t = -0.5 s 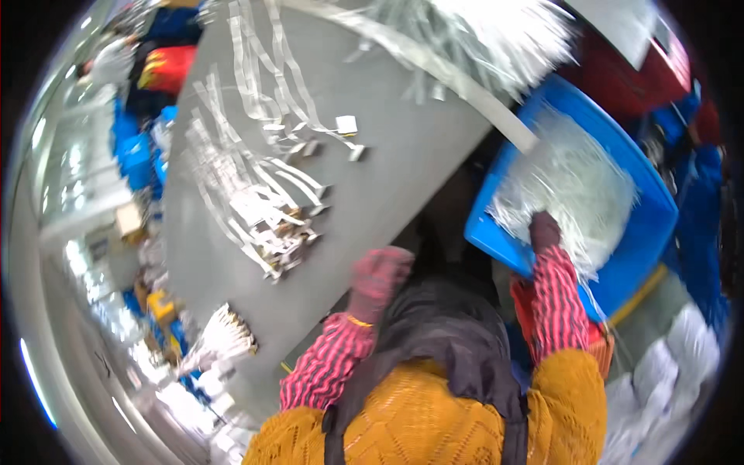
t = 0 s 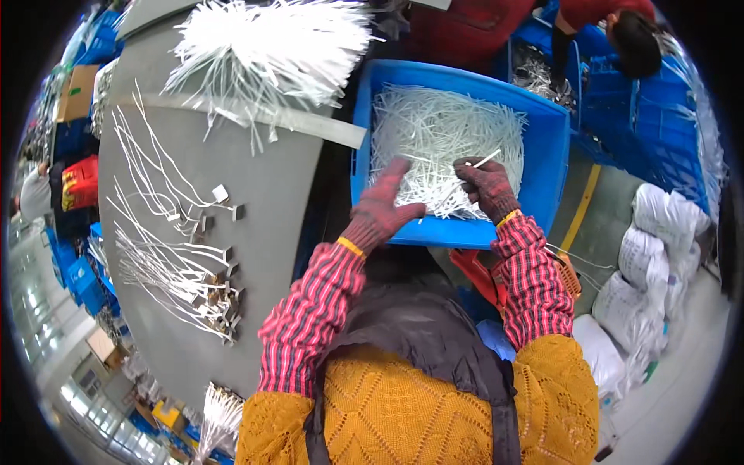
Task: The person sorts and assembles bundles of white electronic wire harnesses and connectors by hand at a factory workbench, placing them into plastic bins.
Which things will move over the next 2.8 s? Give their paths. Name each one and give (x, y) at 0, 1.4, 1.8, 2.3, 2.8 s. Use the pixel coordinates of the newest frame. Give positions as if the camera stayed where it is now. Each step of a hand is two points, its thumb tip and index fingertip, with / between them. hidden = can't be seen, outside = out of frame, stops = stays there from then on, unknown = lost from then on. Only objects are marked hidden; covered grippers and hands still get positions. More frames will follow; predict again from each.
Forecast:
bunch of short white sleeves: (477, 166) (253, 317) (262, 311) (222, 266) (242, 274)
white wire with connector: (174, 172) (174, 172) (185, 184) (179, 220) (201, 218)
left hand: (417, 199)/(405, 170) (260, 320)/(272, 311) (277, 314)/(286, 304) (236, 266)/(240, 256) (257, 266)/(263, 258)
right hand: (459, 168)/(458, 165) (242, 217)/(239, 198) (260, 222)/(254, 216) (273, 282)/(259, 277) (289, 279)/(274, 275)

